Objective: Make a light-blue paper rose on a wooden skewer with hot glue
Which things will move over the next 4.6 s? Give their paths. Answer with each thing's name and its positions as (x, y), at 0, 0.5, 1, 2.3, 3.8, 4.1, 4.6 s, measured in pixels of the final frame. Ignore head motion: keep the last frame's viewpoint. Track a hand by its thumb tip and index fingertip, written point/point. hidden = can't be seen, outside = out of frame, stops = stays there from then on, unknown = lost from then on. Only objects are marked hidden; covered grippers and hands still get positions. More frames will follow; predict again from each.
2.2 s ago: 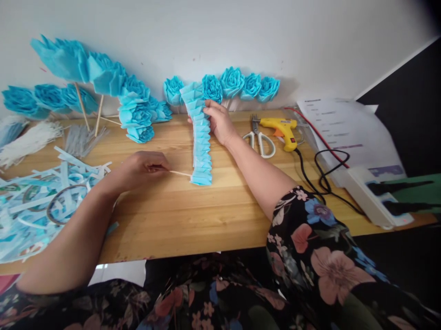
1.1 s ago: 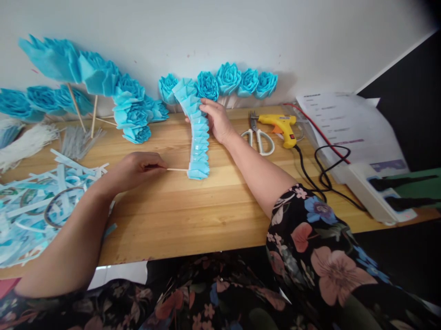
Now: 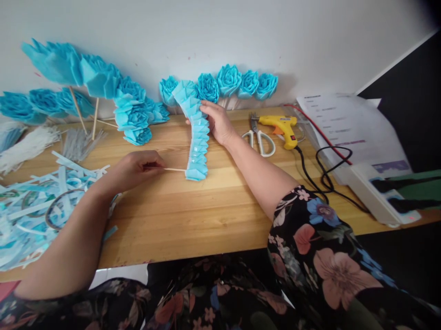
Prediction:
right hand: (199, 100)/(196, 107) (200, 98)/(196, 108) (199, 97)/(195, 109) (194, 104)/(193, 110) (189, 113)/(189, 113) stops

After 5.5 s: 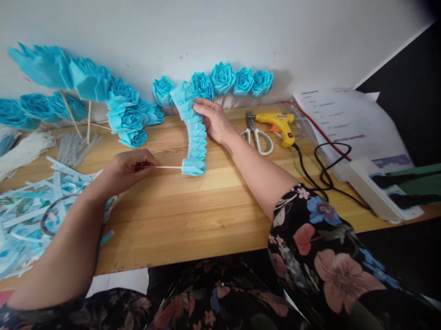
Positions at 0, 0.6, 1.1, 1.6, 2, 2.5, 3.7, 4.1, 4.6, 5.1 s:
right hand: (190, 103)/(189, 103) (188, 106)/(186, 107) (187, 105)/(186, 108) (189, 107)/(189, 109) (186, 110)/(187, 115) (184, 106)/(186, 113) (183, 118)/(181, 121) (187, 110)/(182, 112) (183, 118)/(179, 118) (185, 119)/(178, 119)

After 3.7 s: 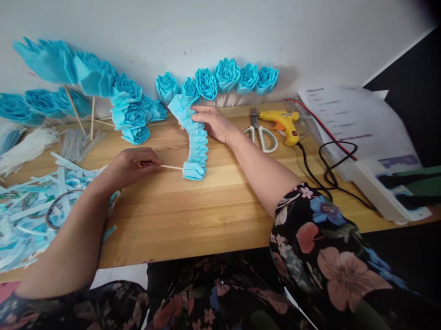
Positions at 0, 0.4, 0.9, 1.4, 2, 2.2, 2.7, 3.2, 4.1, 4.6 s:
light-blue paper petal strip on wooden skewer: (197, 143) (197, 138) (195, 142) (195, 140) (192, 138) (191, 136) (188, 137) (189, 140) (185, 138) (186, 145)
left hand: (162, 166)/(160, 168) (159, 163)/(157, 163) (162, 166)/(159, 167) (160, 163)/(159, 165) (160, 161)/(159, 163) (159, 160)/(158, 159) (153, 156)/(152, 156) (158, 157)/(157, 158) (150, 152)/(152, 153) (153, 157)/(154, 158)
right hand: (186, 115)/(184, 118) (191, 107)/(186, 109) (187, 116)/(182, 115) (188, 116)/(181, 116) (187, 117)/(180, 115) (186, 115)/(179, 114) (183, 115)/(176, 115) (184, 120)/(177, 119) (181, 123)/(177, 121) unknown

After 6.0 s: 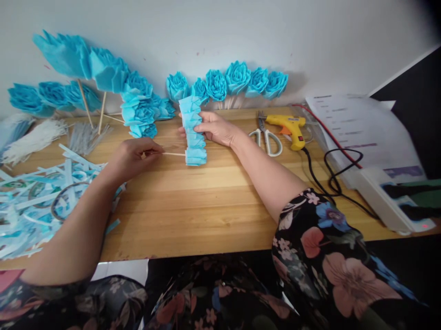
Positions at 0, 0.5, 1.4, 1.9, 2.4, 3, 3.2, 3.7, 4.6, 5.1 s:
yellow hot glue gun: (291, 125) (291, 125) (291, 125) (291, 125) (291, 125) (291, 125) (291, 125) (291, 125) (289, 127) (320, 104)
left hand: (160, 153)/(161, 155) (162, 152)/(161, 155) (158, 149)/(160, 150) (155, 148)/(156, 149) (157, 153)/(159, 155) (163, 152)/(164, 154) (169, 154)/(172, 150) (166, 152)/(174, 151) (170, 157)/(179, 153) (168, 156)/(177, 153)
right hand: (192, 130)/(181, 119) (194, 131)/(182, 120) (192, 133)/(180, 123) (190, 128)/(180, 121) (188, 126)/(190, 128) (192, 133)/(190, 129) (192, 133)/(190, 130) (191, 129)/(191, 128) (305, 123)/(305, 128) (313, 127)/(312, 123)

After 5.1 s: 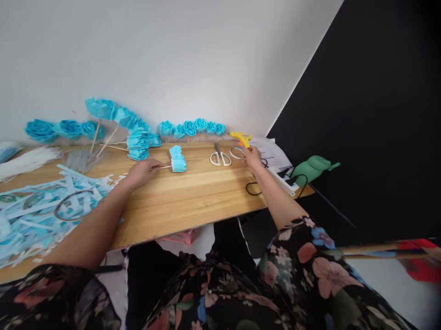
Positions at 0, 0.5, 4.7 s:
light-blue paper petal strip on wooden skewer: (178, 160) (178, 165) (176, 169)
yellow hot glue gun: (243, 138) (225, 138) (200, 159)
left hand: (161, 167)/(165, 168) (162, 167)/(165, 169) (82, 245)/(64, 256)
right hand: (243, 149)/(243, 148) (221, 153)/(222, 149) (199, 169)/(197, 170)

